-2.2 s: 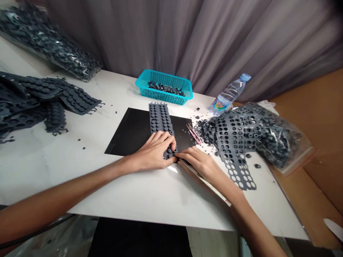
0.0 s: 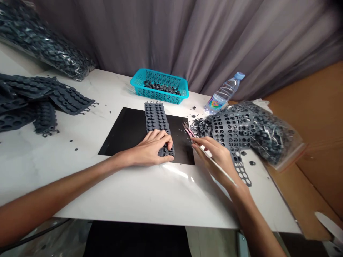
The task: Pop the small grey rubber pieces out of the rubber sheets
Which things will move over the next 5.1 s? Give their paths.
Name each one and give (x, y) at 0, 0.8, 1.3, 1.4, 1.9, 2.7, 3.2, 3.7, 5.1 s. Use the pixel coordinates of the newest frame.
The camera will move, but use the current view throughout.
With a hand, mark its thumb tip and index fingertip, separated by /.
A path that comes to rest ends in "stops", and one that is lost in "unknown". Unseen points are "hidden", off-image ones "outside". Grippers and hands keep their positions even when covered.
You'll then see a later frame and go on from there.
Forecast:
long flat pale stick tool: (215, 164) (204, 177) (206, 178) (207, 178) (202, 178) (207, 174) (239, 151) (204, 168) (188, 177)
left hand: (173, 158)/(168, 150) (174, 160)/(168, 151) (174, 159)/(169, 150) (174, 158)/(168, 150) (174, 159)/(168, 150) (174, 158)/(168, 150) (169, 161)/(167, 154) (157, 157)/(156, 151) (156, 158)/(154, 154)
right hand: (195, 146)/(191, 141) (180, 161)/(177, 160) (180, 161)/(178, 160) (181, 162)/(180, 161) (179, 160)/(176, 157) (188, 146)/(186, 141) (228, 138)/(235, 130) (184, 150)/(183, 148) (164, 161)/(165, 160)

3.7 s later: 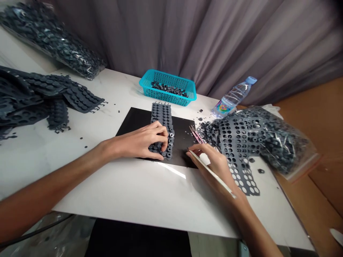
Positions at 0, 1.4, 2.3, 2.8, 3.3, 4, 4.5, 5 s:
long flat pale stick tool: (212, 173) (195, 181) (188, 185) (201, 177) (195, 179) (194, 188) (198, 184) (194, 182)
right hand: (191, 153)/(190, 151) (171, 163)/(172, 162) (171, 157)/(171, 151) (176, 161)/(174, 157) (170, 163)/(169, 161) (170, 161)/(166, 156) (173, 161)/(170, 158) (171, 161)/(169, 157)

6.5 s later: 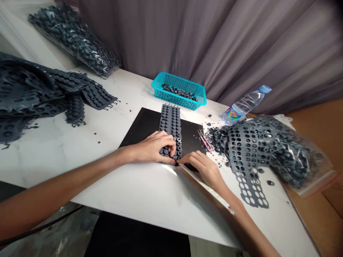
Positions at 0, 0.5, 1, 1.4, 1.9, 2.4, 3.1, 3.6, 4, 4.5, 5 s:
long flat pale stick tool: (206, 188) (204, 191) (198, 194) (219, 171) (206, 189) (204, 191) (212, 176) (207, 190) (205, 190) (202, 193) (219, 174)
right hand: (181, 166)/(179, 164) (181, 165)/(177, 158) (178, 164)/(177, 157) (201, 150)/(200, 144) (182, 167)/(180, 166) (180, 165)/(176, 159) (195, 153)/(192, 146) (182, 168)/(181, 166) (180, 165)/(181, 164) (179, 164)/(177, 158) (206, 148)/(206, 142)

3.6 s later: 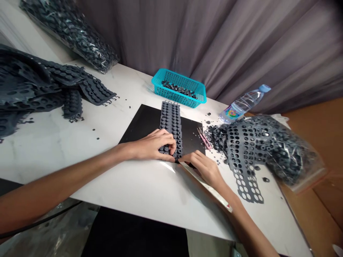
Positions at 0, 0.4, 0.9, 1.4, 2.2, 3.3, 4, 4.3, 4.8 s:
long flat pale stick tool: (206, 186) (203, 186) (200, 189) (217, 170) (209, 184) (213, 182) (209, 185) (207, 185) (202, 192)
right hand: (182, 165)/(180, 163) (179, 162)/(180, 161) (178, 161)/(176, 155) (205, 146)/(205, 140) (186, 160)/(188, 156) (190, 159)/(188, 156) (184, 165)/(180, 163) (185, 164)/(180, 162) (181, 165)/(177, 157)

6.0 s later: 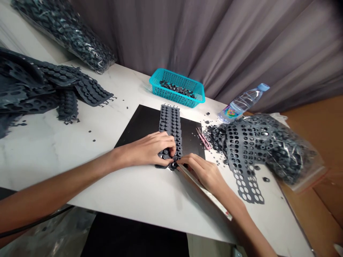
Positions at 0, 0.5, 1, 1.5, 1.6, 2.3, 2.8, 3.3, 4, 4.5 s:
long flat pale stick tool: (205, 191) (199, 197) (206, 189) (234, 165) (234, 166) (211, 180) (208, 182) (204, 188) (213, 179) (210, 184)
right hand: (184, 165)/(179, 163) (179, 167)/(175, 158) (185, 161)/(182, 152) (222, 149)/(223, 144) (225, 149)/(228, 140) (188, 160)/(185, 158) (185, 164)/(180, 164) (181, 162)/(176, 156) (196, 155)/(193, 150) (184, 165)/(180, 162)

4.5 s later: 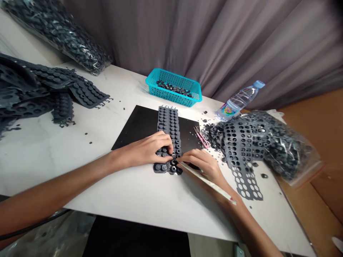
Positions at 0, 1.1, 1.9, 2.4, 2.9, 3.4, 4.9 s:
long flat pale stick tool: (208, 183) (205, 188) (203, 189) (208, 180) (208, 185) (203, 189) (206, 187)
right hand: (182, 164)/(178, 162) (179, 163)/(178, 158) (178, 162)/(176, 156) (186, 157)/(182, 150) (183, 163)/(179, 163) (179, 162)/(175, 156) (182, 164)/(180, 162)

